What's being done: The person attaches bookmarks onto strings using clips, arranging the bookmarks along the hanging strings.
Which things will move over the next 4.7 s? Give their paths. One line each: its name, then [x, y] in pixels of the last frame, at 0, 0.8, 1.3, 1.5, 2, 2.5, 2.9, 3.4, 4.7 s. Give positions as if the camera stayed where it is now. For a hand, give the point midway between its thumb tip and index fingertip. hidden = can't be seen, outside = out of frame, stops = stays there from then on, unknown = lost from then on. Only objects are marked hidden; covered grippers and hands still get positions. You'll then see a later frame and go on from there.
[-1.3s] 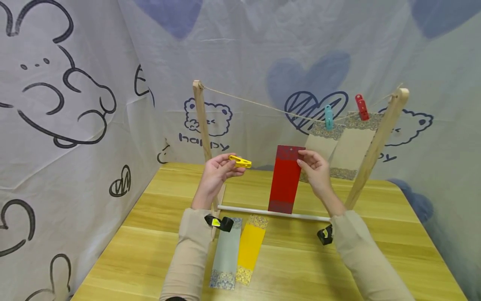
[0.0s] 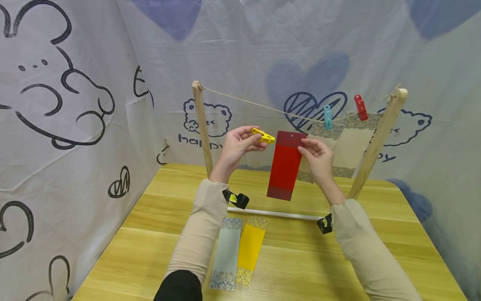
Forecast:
red bookmark: [286, 166] [286, 160] [287, 160] [287, 160] [288, 156] stops
yellow clothespin: [264, 135] [274, 119] [281, 108] [282, 103] [292, 97] [297, 102] [296, 109] [292, 114] [295, 115]
left hand: [258, 133] [268, 117] [273, 105] [275, 103] [287, 96] [294, 102] [294, 106] stops
right hand: [295, 144] [296, 140] [298, 141] [299, 140] stops

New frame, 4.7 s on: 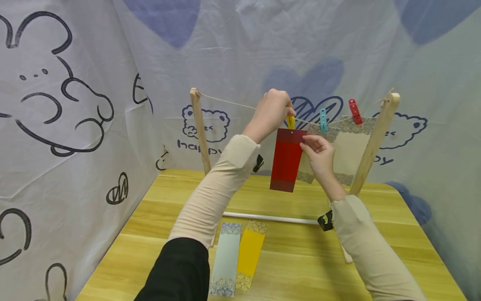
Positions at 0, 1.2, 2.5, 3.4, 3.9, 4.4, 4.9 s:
left hand: [290, 114] [288, 114] [289, 117] [284, 120] [285, 118] [281, 114] [276, 122]
right hand: [297, 141] [296, 140] [298, 133] [296, 135] [294, 135] [296, 144] [300, 151]

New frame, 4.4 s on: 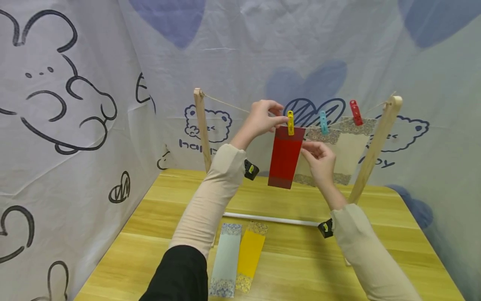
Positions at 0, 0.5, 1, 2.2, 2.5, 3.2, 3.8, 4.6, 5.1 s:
left hand: [283, 116] [278, 125] [266, 139] [239, 174] [235, 184] [224, 205] [208, 215] [190, 233] [184, 246]
right hand: [298, 147] [302, 154] [300, 160] [295, 179] [293, 186] [285, 198] [277, 207] [267, 220] [264, 225]

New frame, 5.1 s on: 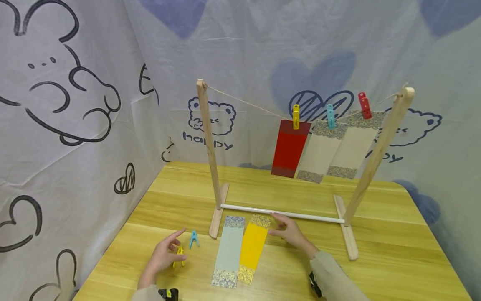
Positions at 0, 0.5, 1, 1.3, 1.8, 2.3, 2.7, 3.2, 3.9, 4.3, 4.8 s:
yellow bookmark: [253, 247] [253, 247] [253, 247] [254, 246] [253, 246] [262, 252] stops
left hand: [188, 239] [182, 243] [180, 245] [182, 249] [183, 250] [183, 252] [182, 255] [182, 255] [184, 255] stops
right hand: [267, 219] [266, 220] [266, 223] [262, 223] [261, 224] [266, 226] [266, 227] [270, 226] [272, 228] [272, 226] [271, 224]

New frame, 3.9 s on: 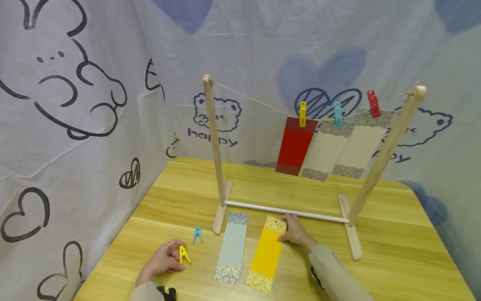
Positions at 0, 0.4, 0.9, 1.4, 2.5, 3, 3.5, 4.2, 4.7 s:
yellow bookmark: [268, 253] [268, 251] [266, 253] [269, 253] [268, 240] [267, 239] [266, 238] [268, 235] [271, 224]
yellow clothespin: [183, 253] [184, 254] [185, 253] [185, 250] [191, 241] [197, 236] [204, 231] [210, 226] [212, 215]
left hand: [187, 250] [188, 250] [189, 247] [187, 250] [192, 238] [197, 229] [205, 223] [211, 224] [210, 212]
right hand: [275, 226] [275, 224] [275, 222] [278, 218] [277, 210] [275, 208] [275, 208] [277, 205] [279, 195]

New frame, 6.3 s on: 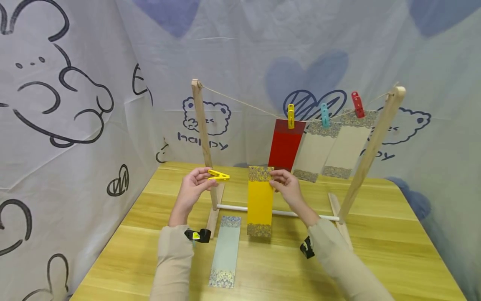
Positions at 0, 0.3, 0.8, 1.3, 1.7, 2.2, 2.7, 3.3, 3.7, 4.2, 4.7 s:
yellow bookmark: [260, 201] [259, 195] [257, 185] [255, 174] [254, 166] [253, 162] [256, 153] stops
yellow clothespin: [219, 176] [222, 168] [227, 158] [230, 147] [232, 138] [234, 126] [242, 108] [252, 98] [253, 101] stops
left hand: [213, 173] [216, 167] [221, 156] [225, 145] [226, 137] [228, 123] [237, 106] [247, 95] [248, 99] [249, 99] [252, 99]
right hand: [267, 175] [267, 170] [268, 161] [266, 151] [264, 144] [264, 137] [267, 134] stops

